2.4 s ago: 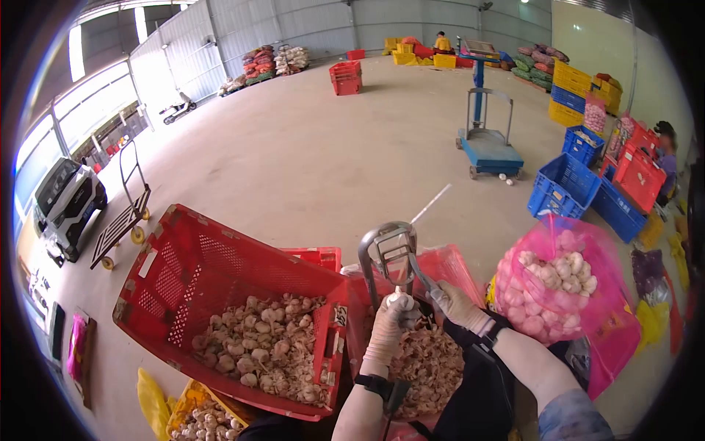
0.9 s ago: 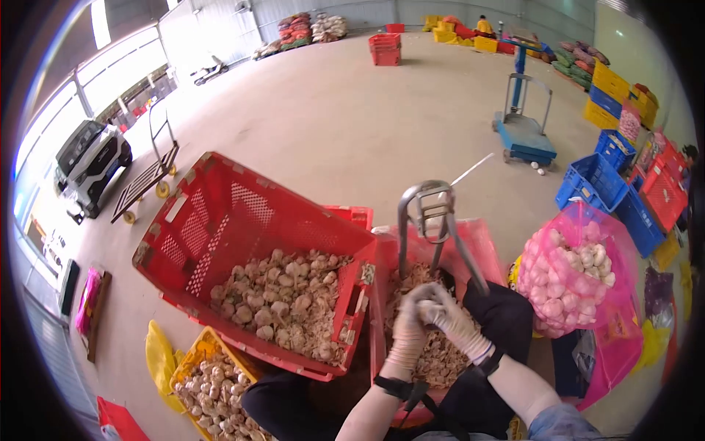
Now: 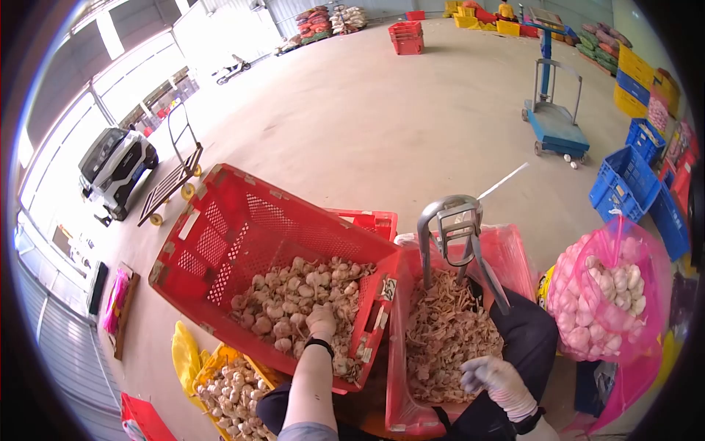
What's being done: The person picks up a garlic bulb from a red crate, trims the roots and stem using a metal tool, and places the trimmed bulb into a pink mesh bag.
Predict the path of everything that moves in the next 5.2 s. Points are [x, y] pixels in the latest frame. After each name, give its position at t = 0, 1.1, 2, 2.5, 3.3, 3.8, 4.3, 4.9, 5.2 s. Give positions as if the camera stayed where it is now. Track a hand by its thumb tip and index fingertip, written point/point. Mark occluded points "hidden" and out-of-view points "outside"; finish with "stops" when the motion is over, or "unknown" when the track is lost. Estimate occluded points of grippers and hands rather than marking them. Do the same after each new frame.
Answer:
white garlic bulb: hidden [429, 361] [438, 354] [445, 349] [442, 353] [446, 343] [442, 348] [434, 318] [454, 289]
left hand: [327, 315]/[327, 308] [436, 368]/[430, 375] [436, 361]/[434, 358] [436, 355]/[443, 359] [436, 350]/[437, 341] [433, 367]/[417, 344] [431, 349]/[436, 326] [433, 316]/[432, 297] [463, 301]/[457, 273]
right hand: [479, 368]/[468, 368] [425, 359]/[421, 350] [451, 346]/[435, 344] [465, 337]/[445, 337] [440, 348]/[430, 335] [449, 346]/[449, 329] [442, 354]/[443, 346] [493, 282]/[502, 270] [492, 286]/[493, 293]

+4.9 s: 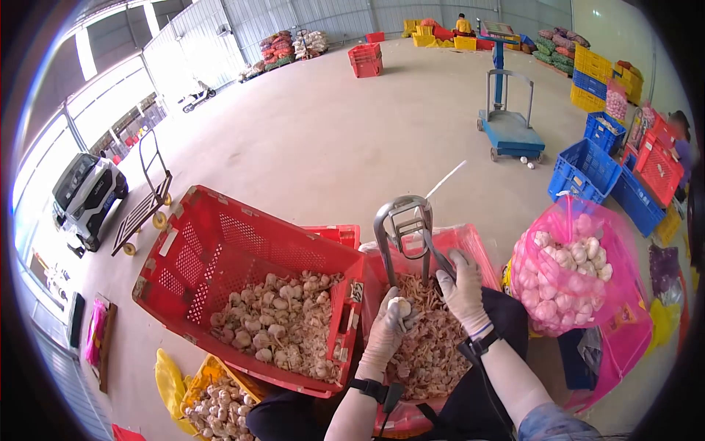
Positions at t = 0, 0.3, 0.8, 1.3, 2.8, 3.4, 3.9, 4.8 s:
white garlic bulb: [399, 308] [413, 278] [413, 271] [405, 268] [406, 278] [412, 314] [414, 355] hidden
left hand: [397, 303]/[395, 290] [422, 287]/[415, 264] [422, 267]/[422, 270] [416, 273]/[408, 264] [412, 275]/[412, 270] [416, 312]/[420, 305] [310, 356]/[304, 358] [329, 336]/[333, 339]
right hand: [446, 266]/[454, 255] [446, 269]/[449, 278] [447, 267]/[449, 279] [436, 273]/[442, 271] [452, 261]/[449, 275] [456, 306]/[452, 298] [407, 365]/[409, 353] [386, 359]/[381, 345]

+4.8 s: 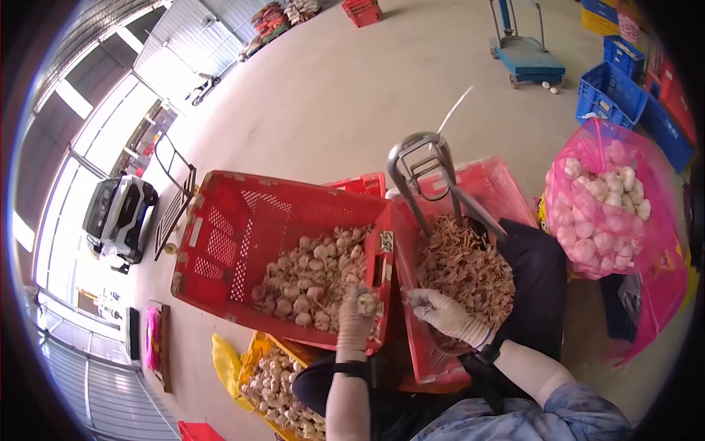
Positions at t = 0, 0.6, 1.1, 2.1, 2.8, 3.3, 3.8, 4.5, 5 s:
brownish garlic bulb: [367, 303] [428, 295] [421, 299] [426, 298] [422, 313] [420, 310] [418, 310] [421, 313] [416, 327]
left hand: [360, 293]/[364, 295] [429, 303]/[422, 285] [407, 295]/[421, 291] [435, 299]/[420, 285] [428, 316]/[425, 300] [428, 318]/[419, 297] [429, 315]/[416, 297] [429, 319]/[418, 298] [405, 335]/[426, 311]
right hand: [417, 312]/[411, 297] [437, 273]/[425, 285] [430, 288]/[424, 293] [430, 285]/[430, 286] [423, 300]/[424, 295] [419, 307]/[424, 301] [417, 312]/[424, 302] [425, 311]/[422, 302] [431, 308]/[428, 300]

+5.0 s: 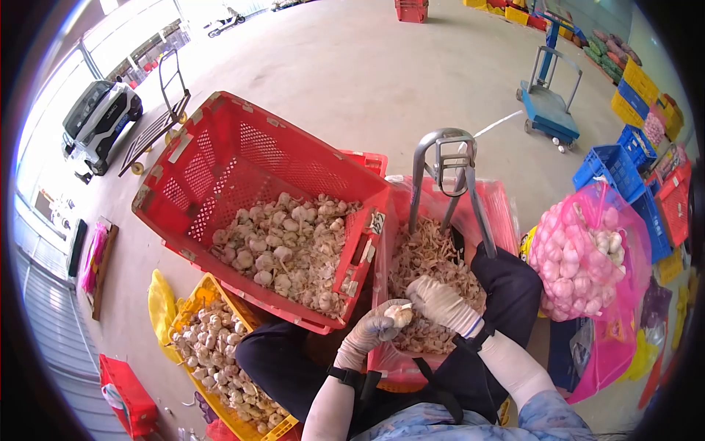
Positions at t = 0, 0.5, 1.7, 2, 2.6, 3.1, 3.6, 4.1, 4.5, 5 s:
brownish garlic bulb: [399, 315] [402, 317] [418, 279] [429, 260] [452, 209] [450, 207] [446, 219] [435, 285] [417, 307] [406, 320]
metal cutter lever handle: [481, 217] [481, 217] [481, 217] [481, 217] [482, 198] [479, 198] [475, 210] [481, 222] stops
left hand: [389, 321]/[409, 302] [399, 321]/[413, 310] [427, 290]/[418, 273] [435, 264]/[429, 246] [462, 214]/[459, 204] [460, 207]/[459, 206] [451, 218]/[449, 212] [409, 263]/[435, 266] [423, 305]/[419, 294] [392, 305]/[409, 310]
right hand: [413, 301]/[412, 292] [406, 312]/[409, 305] [430, 273]/[420, 267] [456, 248]/[452, 235] [492, 212]/[485, 228] [490, 213]/[483, 233] [478, 218]/[476, 222] [424, 287]/[426, 272] [432, 282]/[411, 294] [408, 321]/[406, 306]

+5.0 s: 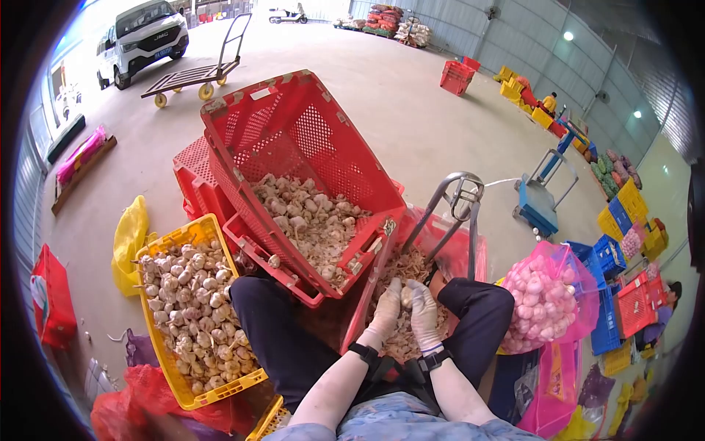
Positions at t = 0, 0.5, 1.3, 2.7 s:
brownish garlic bulb: [407, 295] [417, 296] [428, 305] hidden
left hand: [399, 280]/[408, 291] [419, 295]/[417, 297] [398, 297]/[394, 291] [433, 281]/[434, 274]
right hand: [412, 292]/[409, 284] [423, 291]/[421, 288] [444, 285]/[426, 292] [453, 274]/[450, 275]

